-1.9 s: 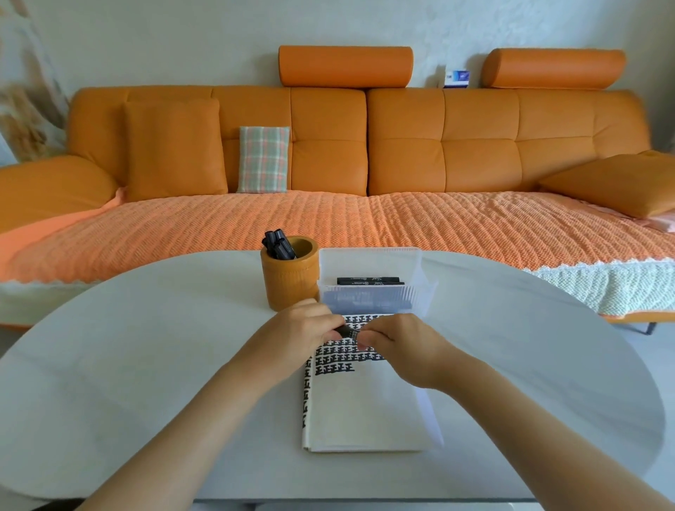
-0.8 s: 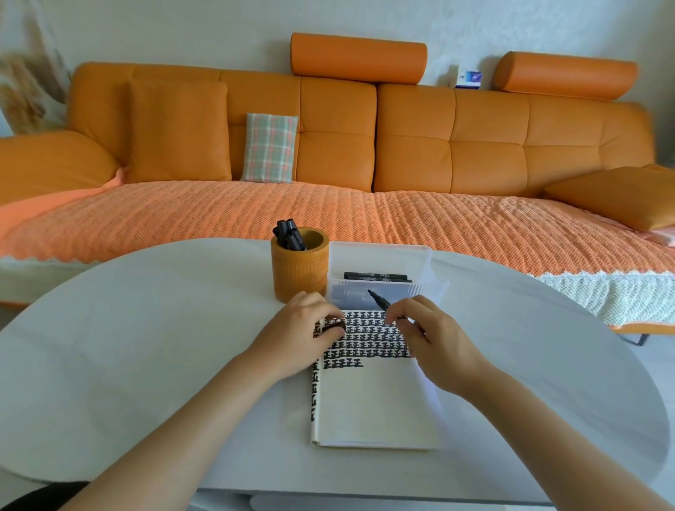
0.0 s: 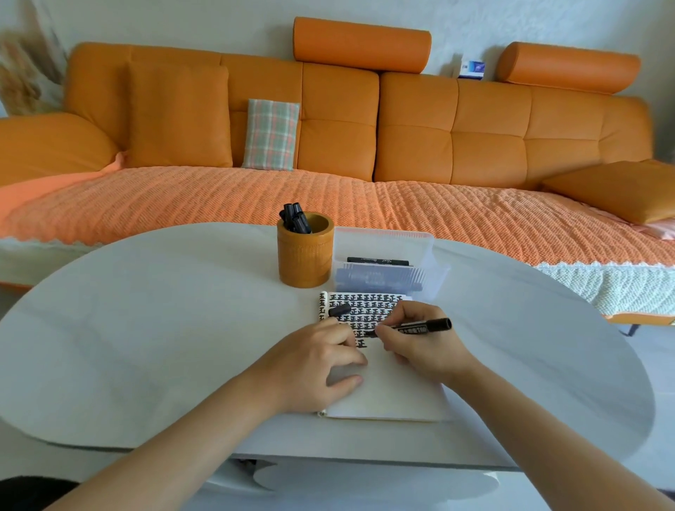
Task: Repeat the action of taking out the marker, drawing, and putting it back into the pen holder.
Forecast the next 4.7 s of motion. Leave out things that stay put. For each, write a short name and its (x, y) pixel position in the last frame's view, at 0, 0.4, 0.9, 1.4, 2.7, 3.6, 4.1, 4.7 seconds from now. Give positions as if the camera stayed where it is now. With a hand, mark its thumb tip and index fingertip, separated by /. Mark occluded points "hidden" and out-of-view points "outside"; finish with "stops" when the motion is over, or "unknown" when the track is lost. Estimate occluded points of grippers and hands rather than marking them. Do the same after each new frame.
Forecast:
black marker: (411, 328) (411, 333) (411, 337) (412, 337) (411, 340) (386, 300) (373, 307) (364, 303)
black marker cap: (340, 310) (340, 310) (340, 310) (340, 310) (344, 325) (336, 293) (344, 303) (345, 299)
left hand: (363, 376)/(366, 364) (364, 375)/(368, 361) (366, 376)/(369, 360) (364, 375)/(368, 360) (344, 324)/(348, 316) (331, 297)/(338, 286) (341, 304)/(349, 296) (345, 300)/(342, 300)
right hand: (379, 330)/(385, 332) (378, 336)/(392, 337) (381, 339)/(395, 340) (382, 342)/(395, 342) (380, 345)/(394, 347) (387, 306)/(386, 294) (375, 311)/(368, 301) (360, 306)/(362, 312)

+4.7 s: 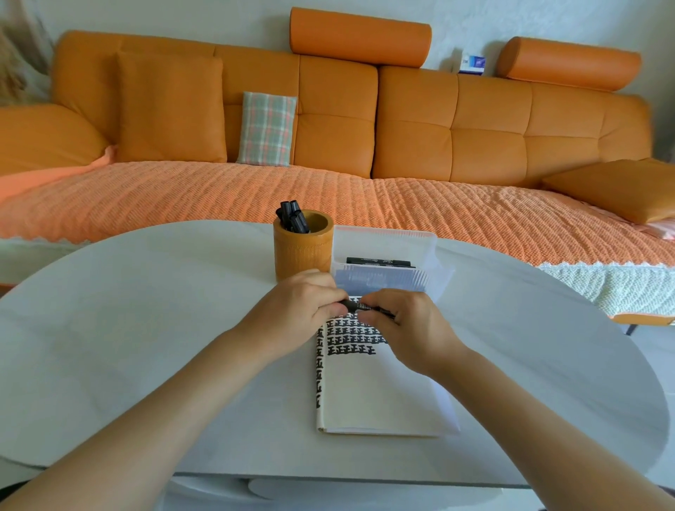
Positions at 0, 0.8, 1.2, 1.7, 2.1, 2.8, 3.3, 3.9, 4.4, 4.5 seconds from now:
black marker: (367, 308) (329, 179) (314, 218) hidden hidden hidden hidden hidden hidden hidden
black marker cap: (347, 305) (317, 207) hidden hidden hidden hidden hidden hidden hidden hidden
black marker: hidden hidden hidden hidden hidden hidden hidden (379, 240) (386, 299) (388, 305)
black marker cap: hidden hidden hidden hidden hidden hidden hidden (354, 242) (351, 297) (355, 305)
left hand: (346, 305)/(343, 305) (300, 244)/(284, 217) (308, 246)/(282, 219) (294, 261)/(280, 237) (308, 302)/(315, 292) (308, 302)/(316, 296) (310, 301)/(318, 293) (314, 283)/(317, 269) (358, 305)/(361, 290) (362, 311)/(363, 300)
right hand: (362, 311)/(364, 318) (332, 174)/(329, 166) (320, 219)/(310, 218) (387, 250)/(366, 255) (377, 257)/(369, 259) (351, 259)/(355, 263) (359, 266)/(347, 266) (385, 242)/(390, 236) (400, 302)/(395, 294) (404, 308)/(397, 302)

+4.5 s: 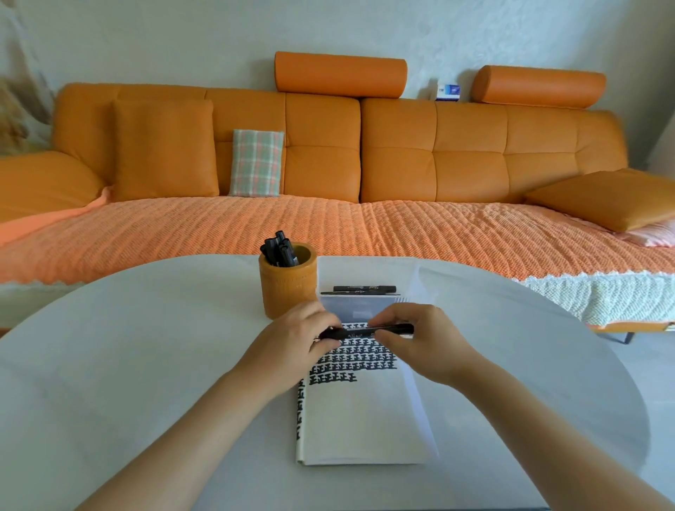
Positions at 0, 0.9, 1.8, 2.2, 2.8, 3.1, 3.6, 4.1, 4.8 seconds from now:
black marker: (365, 331) (365, 342) (353, 343) (376, 330) (392, 342) (407, 340) (400, 364) stops
black marker cap: (331, 333) (355, 342) (340, 342) (287, 335) (284, 342) stops
left hand: (340, 339)/(340, 327) (354, 339)/(362, 342) (336, 347)/(339, 338) (294, 337)/(299, 322) (325, 356)/(324, 351) (355, 409)/(357, 394) (355, 416)/(359, 398) stops
right hand: (380, 333)/(373, 328) (369, 339)/(372, 342) (354, 343)/(359, 357) (378, 333)/(367, 327) (394, 350)/(373, 322) (386, 344)/(378, 336) (369, 372)/(383, 371) stops

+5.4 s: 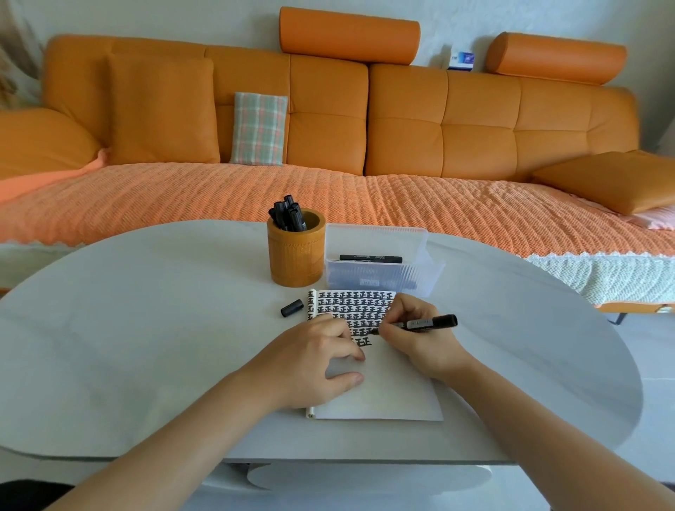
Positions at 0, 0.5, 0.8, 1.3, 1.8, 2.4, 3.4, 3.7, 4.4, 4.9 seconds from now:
black marker: (416, 325) (380, 305) (363, 295) (352, 293) (352, 299) (344, 277) (307, 215) hidden hidden hidden
black marker cap: (292, 309) (292, 306) (294, 285) (318, 292) (332, 297) (330, 272) hidden hidden hidden hidden
black marker: hidden hidden hidden hidden hidden hidden hidden hidden (340, 248) (369, 232)
left hand: (364, 375)/(368, 356) (303, 304)/(298, 292) (300, 289)/(303, 279) (322, 298)/(330, 286) (328, 298)/(335, 294) (326, 263)/(329, 253) (307, 216)/(291, 178) (314, 210)/(305, 170) (320, 206)/(321, 208) (353, 222)/(360, 203)
right hand: (380, 329)/(392, 331) (393, 293)/(362, 281) (368, 298)/(362, 288) (365, 291)/(354, 286) (350, 304)/(345, 294) (350, 279)/(338, 276) (310, 212)/(306, 214) (345, 210)/(328, 217) (332, 252)/(326, 247) (392, 234)/(397, 229)

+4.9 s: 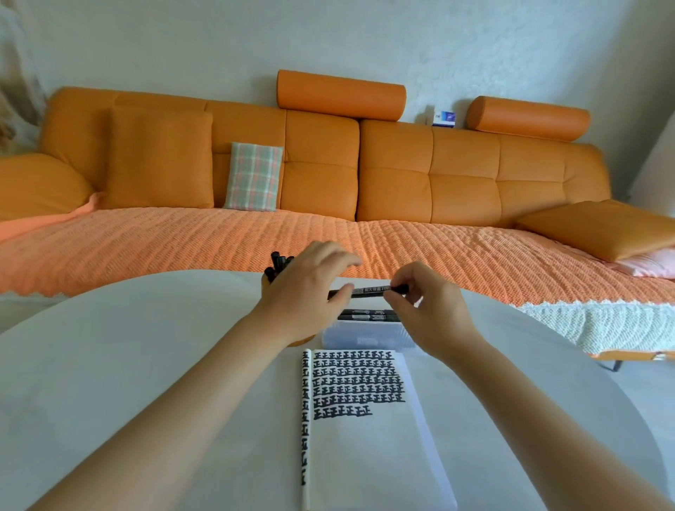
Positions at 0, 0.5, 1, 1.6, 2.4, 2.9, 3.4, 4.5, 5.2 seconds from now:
black marker: (368, 292) (382, 338) (368, 367) (379, 374) (407, 372) (420, 392) (420, 402) (423, 409) (418, 383)
black marker cap: (335, 294) (354, 334) (351, 365) (313, 353) (297, 378) (290, 379) stops
left hand: (351, 282)/(358, 262) (352, 338)/(355, 328) (349, 371)/(343, 370) (316, 355)/(317, 350) (324, 381)/(321, 368) (376, 460)/(375, 437) (378, 462)/(379, 434) (378, 461)/(379, 433) (364, 429)/(371, 407)
right hand: (391, 293)/(397, 290) (394, 349)/(390, 332) (365, 365)/(370, 376) (375, 372)/(403, 387) (398, 374)/(389, 356) (384, 392)/(396, 396) (385, 404)/(401, 406) (385, 410)/(399, 412) (386, 382)/(386, 375)

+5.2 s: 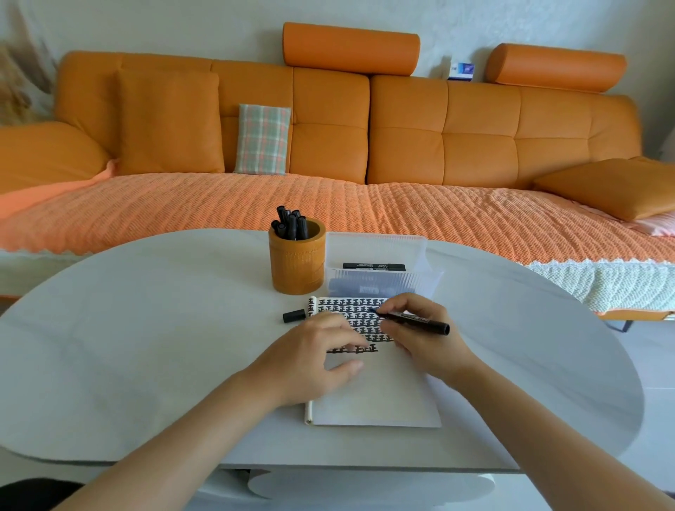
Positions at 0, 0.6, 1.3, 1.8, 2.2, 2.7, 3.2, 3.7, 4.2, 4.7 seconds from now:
black marker: (411, 321) (370, 294) (356, 311) (354, 315) (342, 311) (338, 217) (302, 217) (295, 209) stops
black marker cap: (294, 316) (299, 302) (329, 309) (335, 313) (323, 306) (331, 246) hidden hidden hidden hidden
black marker: hidden hidden hidden hidden hidden hidden hidden hidden (348, 268) (361, 243)
left hand: (361, 358)/(368, 342) (304, 305)/(307, 298) (332, 316)/(339, 305) (332, 317)/(336, 313) (335, 309)/(341, 302) (283, 251)/(260, 217) (295, 251)/(280, 221) (298, 247)/(284, 223) (299, 248)/(274, 218) (317, 268)/(317, 252)
right hand: (383, 322)/(383, 316) (378, 303)/(368, 298) (363, 313)/(353, 304) (349, 318)/(343, 316) (349, 310)/(337, 315) (342, 215)/(340, 210) (315, 220)/(305, 218) (349, 229)/(338, 239) (351, 267)/(348, 266) (378, 247)/(375, 240)

